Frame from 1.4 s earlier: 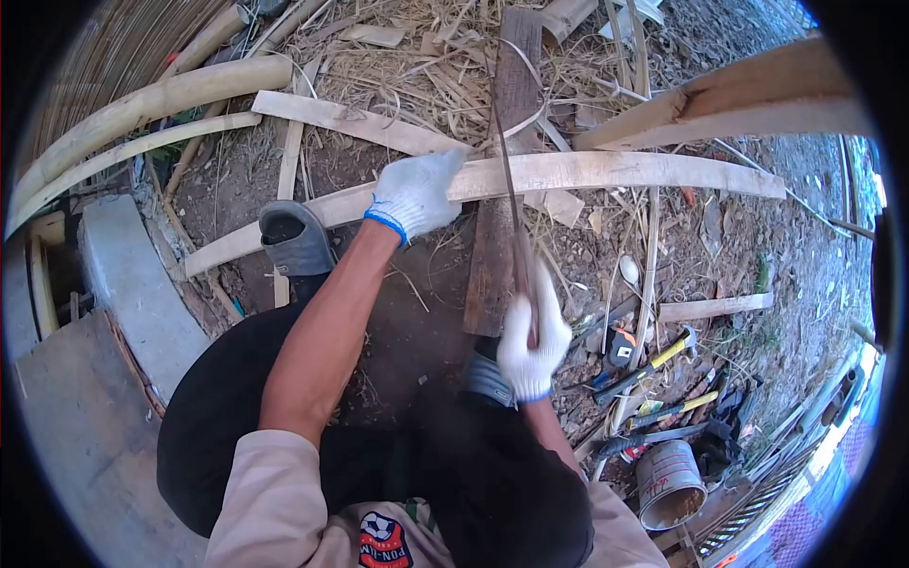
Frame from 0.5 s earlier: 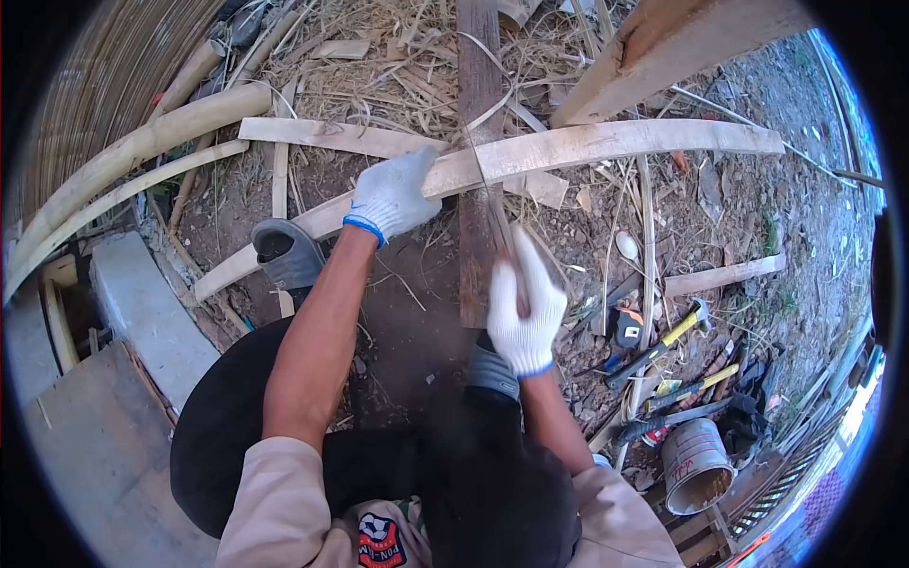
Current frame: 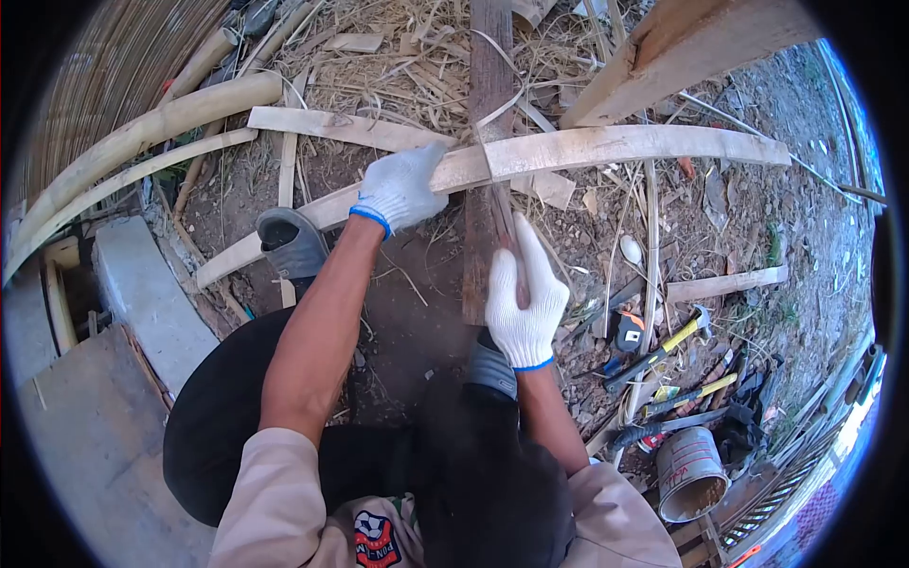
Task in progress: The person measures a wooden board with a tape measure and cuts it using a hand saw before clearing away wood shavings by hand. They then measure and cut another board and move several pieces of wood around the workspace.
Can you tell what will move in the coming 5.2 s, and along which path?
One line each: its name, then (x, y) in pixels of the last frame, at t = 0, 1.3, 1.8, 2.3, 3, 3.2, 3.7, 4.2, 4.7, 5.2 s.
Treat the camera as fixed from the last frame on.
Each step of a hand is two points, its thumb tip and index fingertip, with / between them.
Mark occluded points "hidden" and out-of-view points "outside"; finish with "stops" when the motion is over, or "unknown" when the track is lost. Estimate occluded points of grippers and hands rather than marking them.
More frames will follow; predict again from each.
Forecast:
hand saw: (501, 213) (498, 194) (492, 185) (502, 212) (503, 226) (499, 161) (505, 165) (511, 195) (512, 242) (510, 259)
long pale wooden board: (469, 168) (471, 166) (463, 168) (472, 167) (478, 165) (478, 162) (487, 160) (488, 160) (483, 161) (477, 162)
right hand: (506, 249)/(530, 208) (498, 248)/(521, 209) (498, 236)/(520, 199) (506, 266)/(526, 227) (515, 329)/(534, 289) (497, 249)/(520, 215) (500, 272)/(526, 236) (505, 299)/(531, 262) (514, 351)/(543, 314) (523, 373)/(544, 336)

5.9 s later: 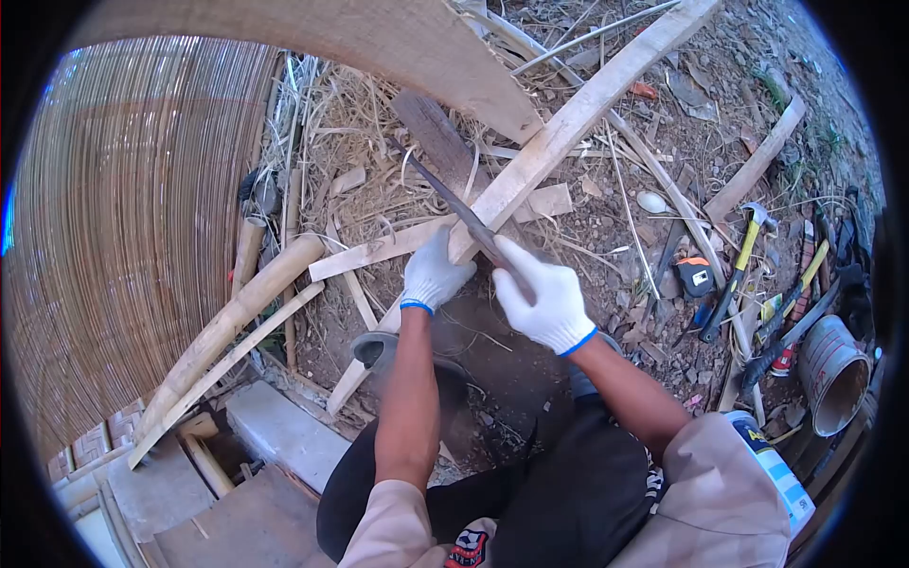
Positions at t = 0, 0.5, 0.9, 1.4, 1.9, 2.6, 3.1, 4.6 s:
hand saw: (466, 216) (469, 221) (467, 220) (468, 221) (478, 230) (514, 266) (504, 254) (524, 274)
long pale wooden board: (486, 213) (488, 212) (485, 213) (487, 213) (487, 213) (487, 213) (486, 214) (494, 231)
left hand: (470, 264)/(446, 231) (471, 267)/(449, 233) (469, 263)/(450, 228) (471, 268)/(450, 230) (470, 267)/(452, 229) (472, 266)/(452, 231) (471, 263)/(450, 228) (478, 271)/(468, 254)
right hand: (504, 280)/(506, 242) (512, 289)/(513, 252) (509, 283)/(510, 246) (511, 291)/(512, 251) (522, 301)/(523, 261) (570, 348)/(571, 307) (554, 332)/(557, 291) (588, 365)/(588, 321)

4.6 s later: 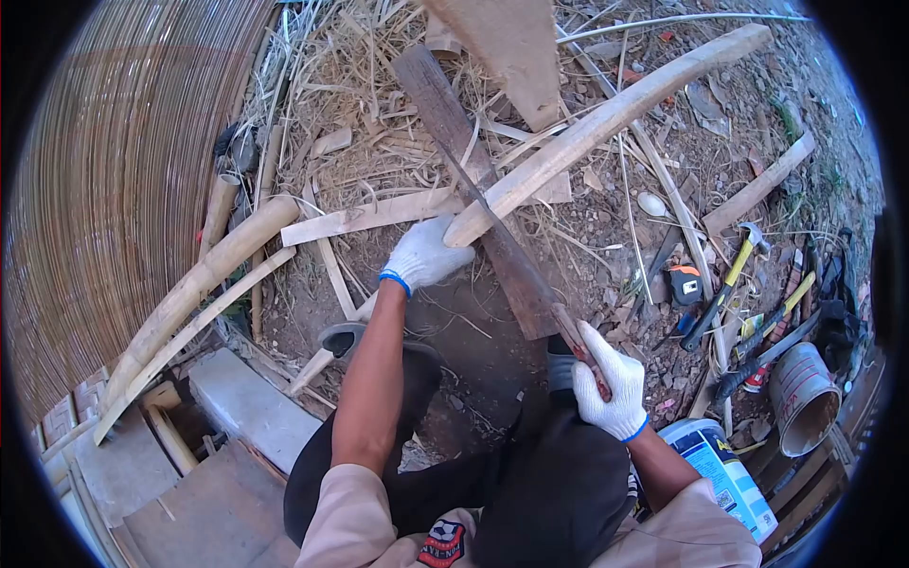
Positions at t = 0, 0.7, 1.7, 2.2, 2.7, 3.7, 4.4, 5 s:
hand saw: (520, 263) (481, 198) (477, 199) (495, 219) (473, 190) (478, 197) (497, 224) (509, 238)
long pale wooden board: (487, 212) (489, 188) (489, 189) (485, 191) (488, 186) (490, 186) (490, 185) (484, 194)
left hand: (467, 253)/(456, 233) (470, 236)/(444, 216) (469, 239)/(449, 211) (466, 235)/(446, 211) (469, 233)/(448, 212) (468, 237)/(449, 201) (467, 235)/(451, 206) (465, 237)/(453, 211)
right hand: (577, 365)/(584, 320) (517, 267)/(522, 228) (514, 261)/(518, 219) (544, 301)/(546, 258) (507, 251)/(510, 211) (519, 266)/(523, 227) (546, 304)/(553, 262) (568, 326)/(570, 289)

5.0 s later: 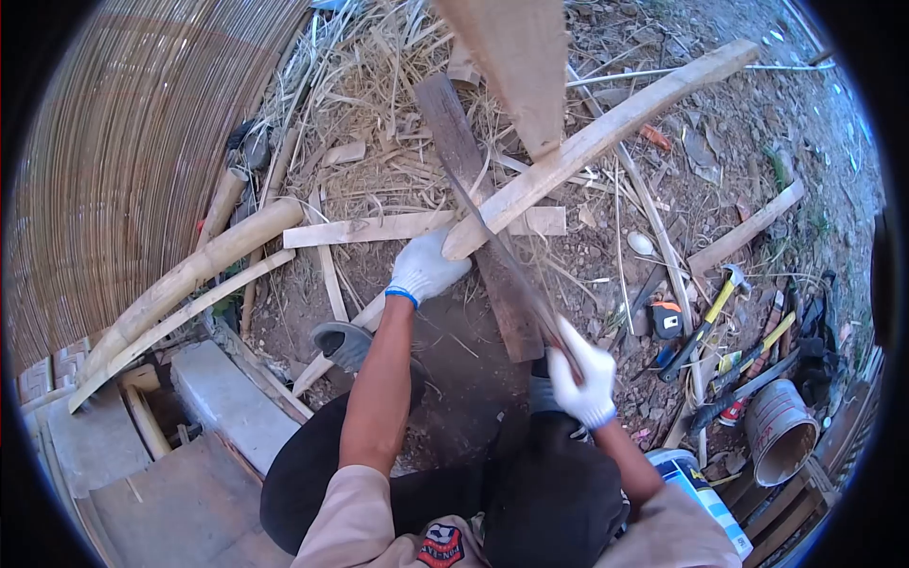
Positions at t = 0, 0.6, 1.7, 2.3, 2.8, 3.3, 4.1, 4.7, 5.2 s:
hand saw: (507, 263) (521, 278) (501, 248) (478, 218) (478, 220) (485, 229) (503, 252) (475, 214) (474, 215)
right hand: (554, 348)/(559, 314) (567, 371)/(572, 336) (536, 319)/(541, 283) (512, 286)/(518, 250) (507, 279)/(513, 243) (521, 300)/(526, 264) (543, 325)/(547, 288) (511, 280)/(514, 245) (514, 279)/(515, 245)

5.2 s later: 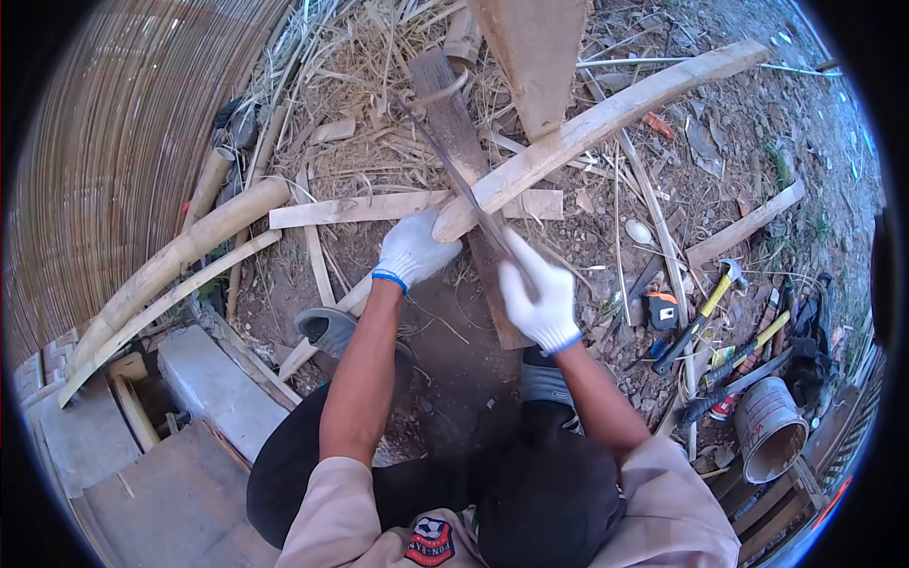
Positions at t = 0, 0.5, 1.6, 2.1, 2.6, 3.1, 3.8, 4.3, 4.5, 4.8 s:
hand saw: (469, 196) (486, 221) (485, 219) (497, 235) (504, 247) (499, 233) (493, 222) (500, 221) (550, 233) (636, 248)
long pale wooden board: (473, 204) (469, 209) (454, 212) (457, 213) (453, 209) (457, 214) (452, 217) (378, 268) (354, 231) (294, 221)
left hand: (458, 241)/(449, 217) (454, 240)/(446, 221) (452, 234)/(439, 217) (451, 230)/(435, 213) (448, 240)/(442, 215) (447, 234)/(439, 217) (448, 239)/(436, 220) (441, 238)/(430, 216) (396, 199)/(384, 184) (313, 154)/(312, 166)
right hand: (509, 265)/(512, 229) (523, 287)/(526, 252) (516, 271)/(521, 235) (537, 304)/(539, 267) (545, 324)/(549, 286) (529, 303)/(531, 268) (523, 281)/(525, 246) (560, 299)/(560, 262) (655, 352)/(645, 315) (739, 346)/(711, 326)

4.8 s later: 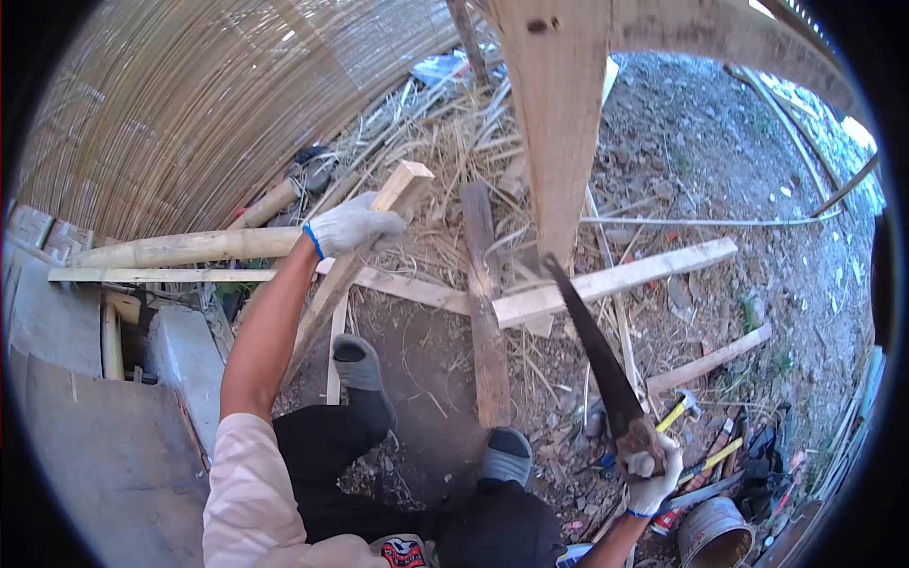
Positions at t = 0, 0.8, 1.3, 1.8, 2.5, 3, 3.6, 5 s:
hand saw: (604, 369) (653, 368) stops
long pale wooden board: (345, 270) (356, 146) (452, 225) (448, 270) (448, 291) (448, 274) (440, 265) (445, 271)
short pale wooden offcut: (619, 278) (619, 278) (619, 278) (619, 278) (604, 273) (634, 292) (672, 313) (672, 313)
dark brown wooden beam: (486, 302) (486, 302) (486, 302) (483, 282) (511, 286) stops
left hand: (402, 227)/(394, 235) outside (390, 87)/(390, 106) (412, 153)/(404, 156) (494, 158)/(490, 149) (438, 159)/(438, 159) (428, 154)/(427, 153) (418, 226)/(411, 219)
right hand: (679, 450)/(656, 435) (550, 374)/(577, 337) (466, 387)/(488, 363) (460, 362)/(515, 336) (553, 308)/(572, 318) (608, 346)/(613, 343) (638, 238)/(668, 232) (746, 385)/(762, 389)

